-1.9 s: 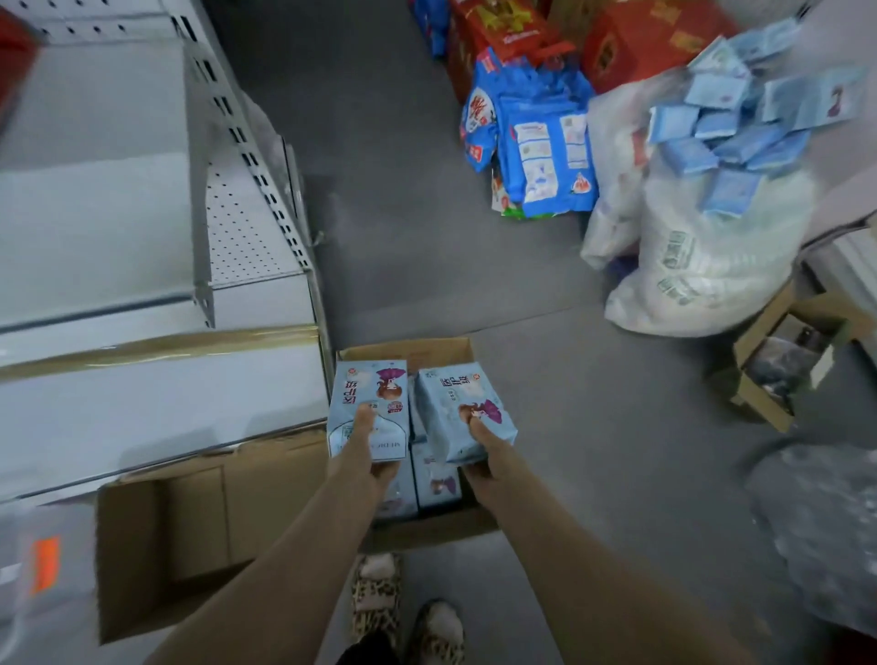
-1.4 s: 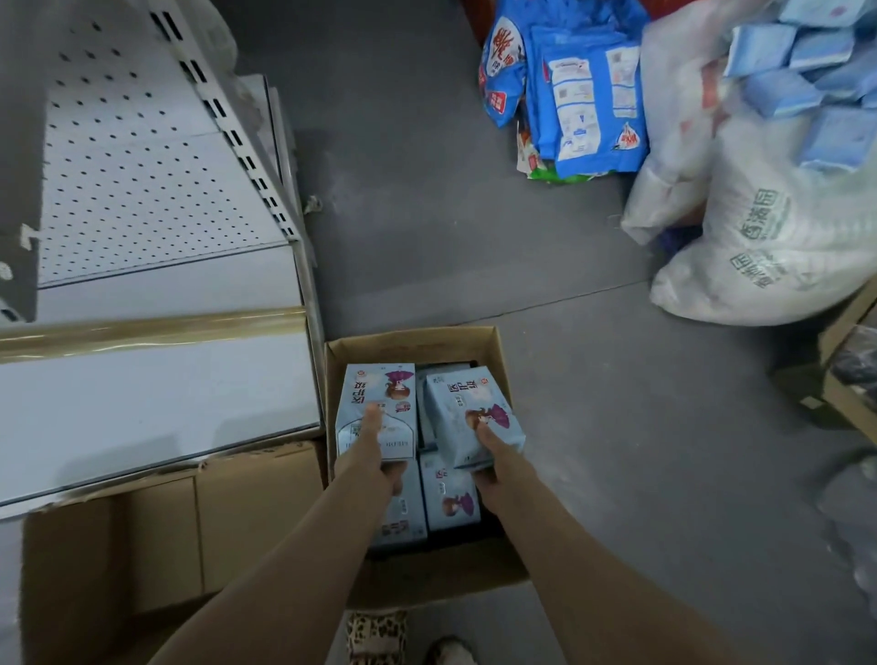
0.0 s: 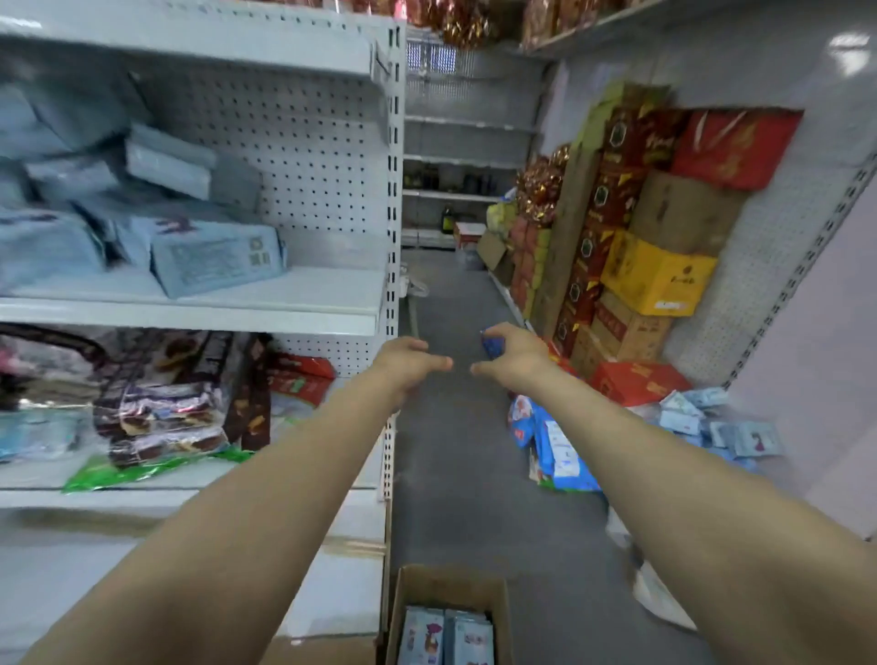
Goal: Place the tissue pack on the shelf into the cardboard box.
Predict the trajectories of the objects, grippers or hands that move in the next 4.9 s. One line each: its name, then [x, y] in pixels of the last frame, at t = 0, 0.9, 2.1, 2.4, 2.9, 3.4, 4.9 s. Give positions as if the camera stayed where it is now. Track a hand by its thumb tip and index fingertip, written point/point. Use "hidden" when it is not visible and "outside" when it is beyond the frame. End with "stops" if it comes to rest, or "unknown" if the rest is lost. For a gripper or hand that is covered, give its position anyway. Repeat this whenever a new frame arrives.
light blue tissue pack: [79, 112] [79, 112] [90, 138] [78, 139] [44, 131] [14, 149] [455, 338]
light blue tissue pack: [212, 255] [212, 255] [206, 255] [192, 247] [169, 239] [140, 231] [561, 372]
left hand: [453, 365]/[431, 350] [16, 158]/outside [29, 71]/[66, 126] [51, 107]/[66, 139] [10, 127]/[21, 148] outside/[6, 179] [471, 372]/[456, 364]
right hand: [467, 370]/[484, 337] [133, 178]/[187, 176] [151, 217]/[261, 260] [129, 218]/[236, 262] [129, 242]/[185, 283] [107, 245]/[139, 267] [585, 380]/[582, 396]

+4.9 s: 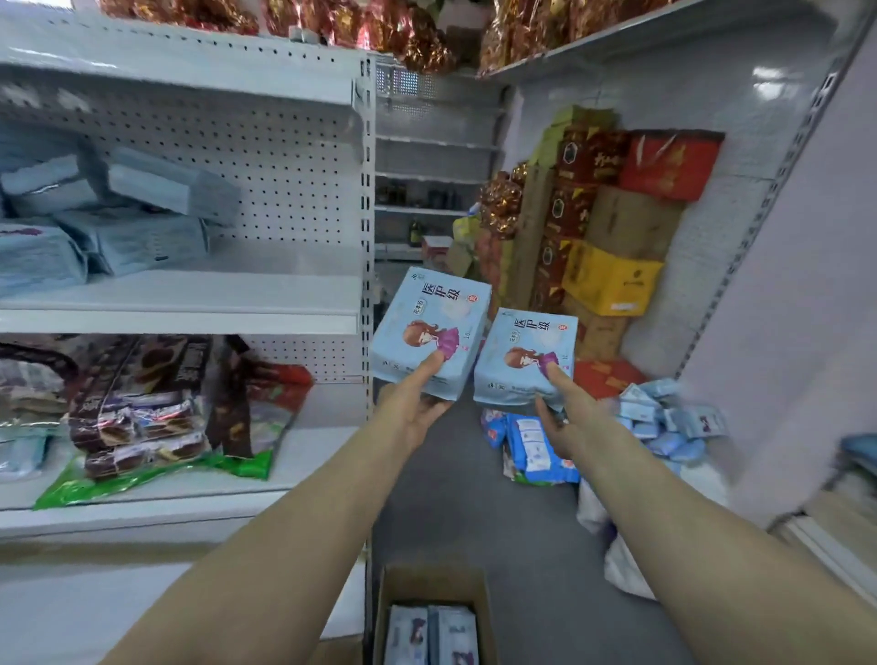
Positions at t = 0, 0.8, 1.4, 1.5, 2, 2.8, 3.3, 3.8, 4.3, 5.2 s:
light blue tissue pack: [430, 332] [416, 498] [394, 618] [391, 633] [395, 647] outside stops
light blue tissue pack: [525, 357] [494, 520] [472, 630] [469, 645] [462, 653] outside stops
light blue tissue pack: [38, 256] [38, 256] [38, 256] [38, 256] [38, 256] [38, 256] [38, 256] [38, 256] [38, 256] [77, 280]
left hand: [446, 359]/[432, 354] [429, 511]/[420, 513] [416, 613]/[404, 622] [414, 624]/[403, 631] [419, 625]/[406, 646] [427, 601]/[400, 616] [445, 445]/[409, 439] [395, 268]/[367, 244] [172, 192]/[132, 173] outside
right hand: [545, 361]/[543, 376] [505, 508]/[504, 530] [477, 605]/[482, 631] [476, 619]/[480, 644] [469, 628]/[477, 652] [482, 622]/[488, 639] [470, 459]/[492, 467] [428, 283]/[454, 258] [253, 208]/[295, 199] [133, 157]/[171, 191]

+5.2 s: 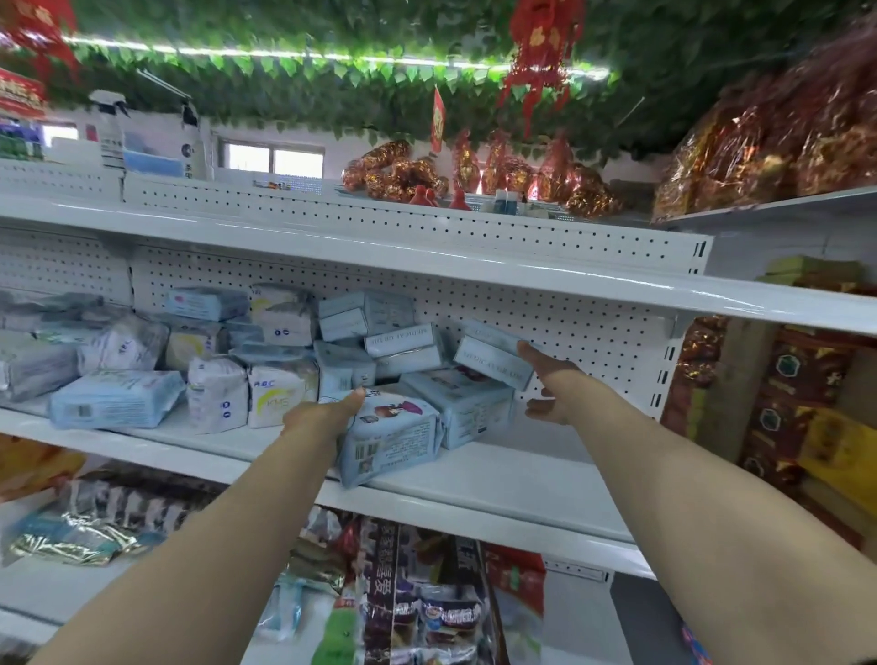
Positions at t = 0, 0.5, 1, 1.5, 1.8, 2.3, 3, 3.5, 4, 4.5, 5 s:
light blue tissue pack: [389, 435] [390, 434] [383, 428] [492, 463] [720, 506] outside outside outside outside outside outside
light blue tissue pack: [495, 355] [495, 356] [500, 368] [622, 411] [797, 454] outside outside outside outside outside outside
left hand: [365, 390]/[329, 426] [358, 398]/[329, 430] [377, 402]/[339, 420] [502, 442]/[409, 481] [730, 487]/[627, 531] outside/[861, 601] outside outside outside outside outside
right hand: [517, 344]/[535, 376] [511, 337]/[508, 359] [509, 369]/[516, 377] [657, 431]/[660, 440] [862, 484]/[836, 489] outside outside outside outside outside outside

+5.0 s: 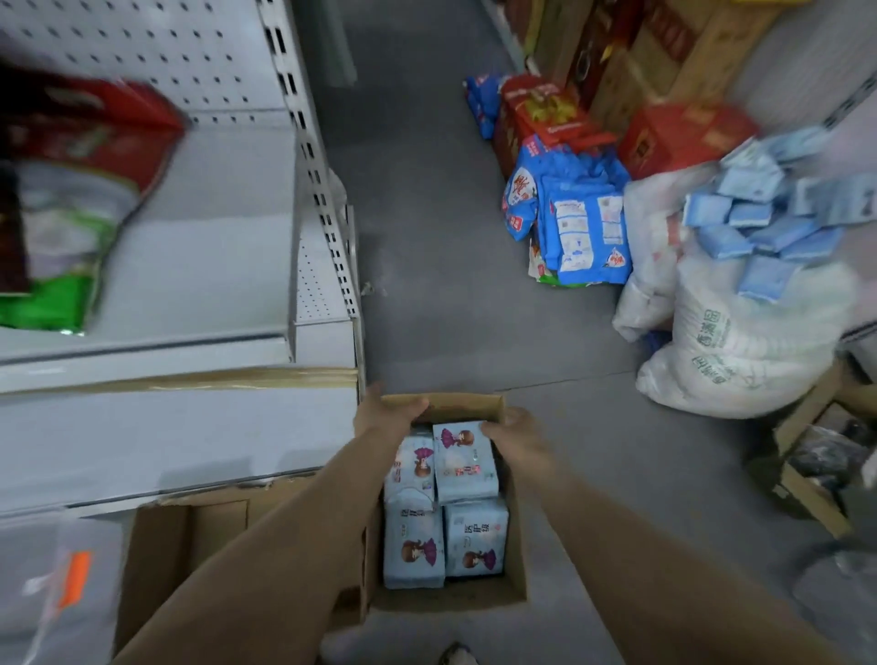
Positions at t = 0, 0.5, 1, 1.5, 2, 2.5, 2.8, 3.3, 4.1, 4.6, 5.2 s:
left hand: [425, 398]/[389, 385] outside unknown
right hand: [478, 429]/[483, 431] outside unknown

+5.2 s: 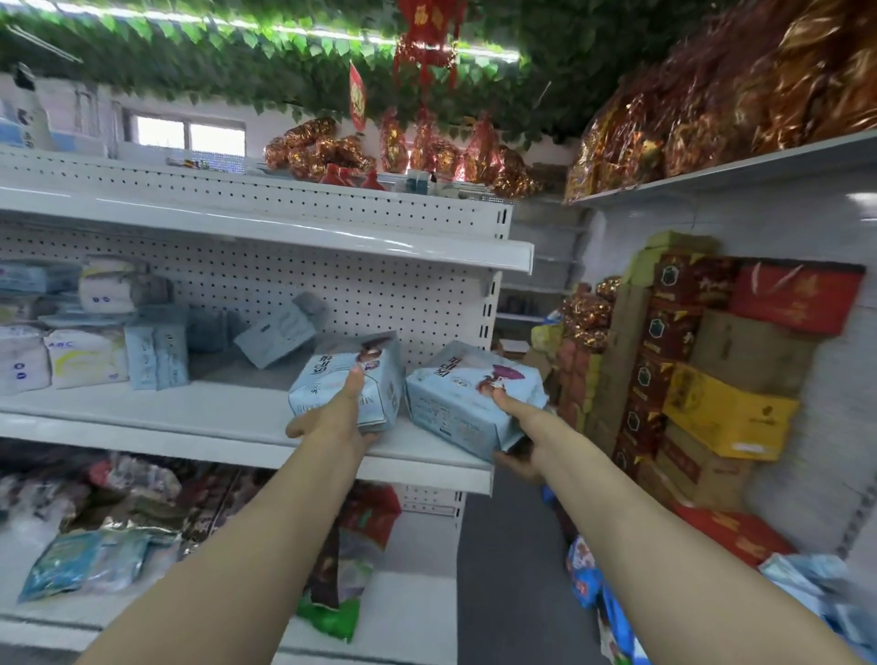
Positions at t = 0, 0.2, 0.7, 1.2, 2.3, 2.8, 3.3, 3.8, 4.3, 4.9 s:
light blue tissue pack: [347, 381] [425, 405] [593, 488] [600, 589] outside outside outside stops
light blue tissue pack: [474, 398] [550, 412] [721, 508] [721, 615] outside outside outside stops
left hand: [360, 358]/[323, 403] [440, 395]/[389, 436] [620, 488]/[537, 495] [623, 590]/[565, 596] outside outside outside [607, 518]/[570, 472] [446, 389]/[422, 342] [197, 337]/[181, 306]
right hand: [479, 394]/[498, 409] [560, 413]/[567, 429] [734, 518]/[732, 539] [729, 621]/[722, 629] outside outside outside [630, 530]/[636, 487] [532, 419]/[532, 363] [311, 354]/[336, 320]

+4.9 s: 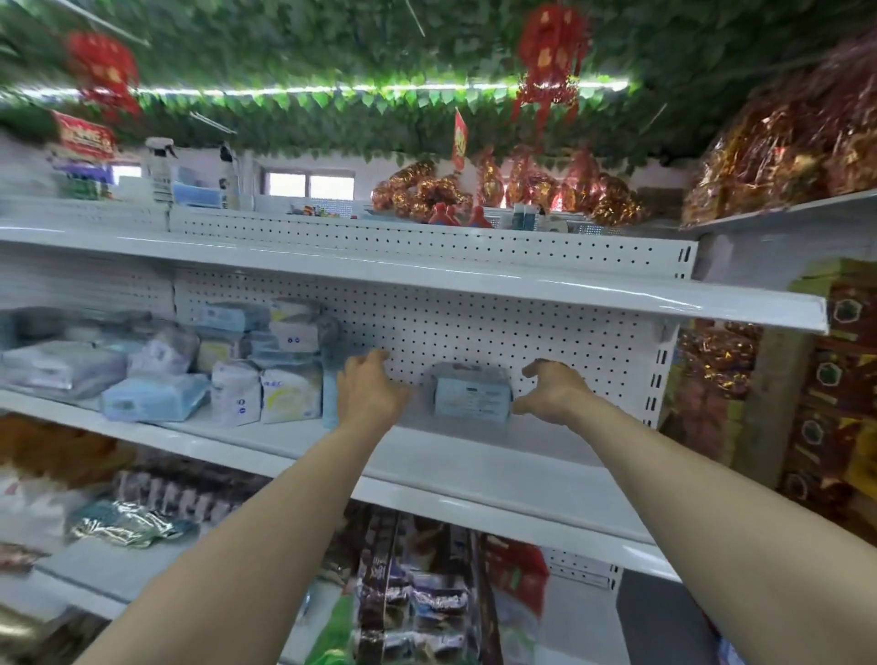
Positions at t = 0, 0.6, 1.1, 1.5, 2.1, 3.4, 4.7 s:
light blue tissue pack: [470, 392] [473, 393] [466, 404] [470, 410] [470, 410] outside outside
light blue tissue pack: [332, 391] [354, 391] [348, 384] [353, 389] [402, 414] outside outside
left hand: [404, 386]/[385, 354] [374, 363]/[338, 372] [386, 371]/[332, 367] [382, 376]/[346, 367] [430, 407]/[373, 403] outside outside
right hand: [511, 408]/[527, 371] [455, 378]/[475, 378] [463, 369]/[485, 386] [472, 385]/[499, 401] [490, 442]/[508, 445] outside outside

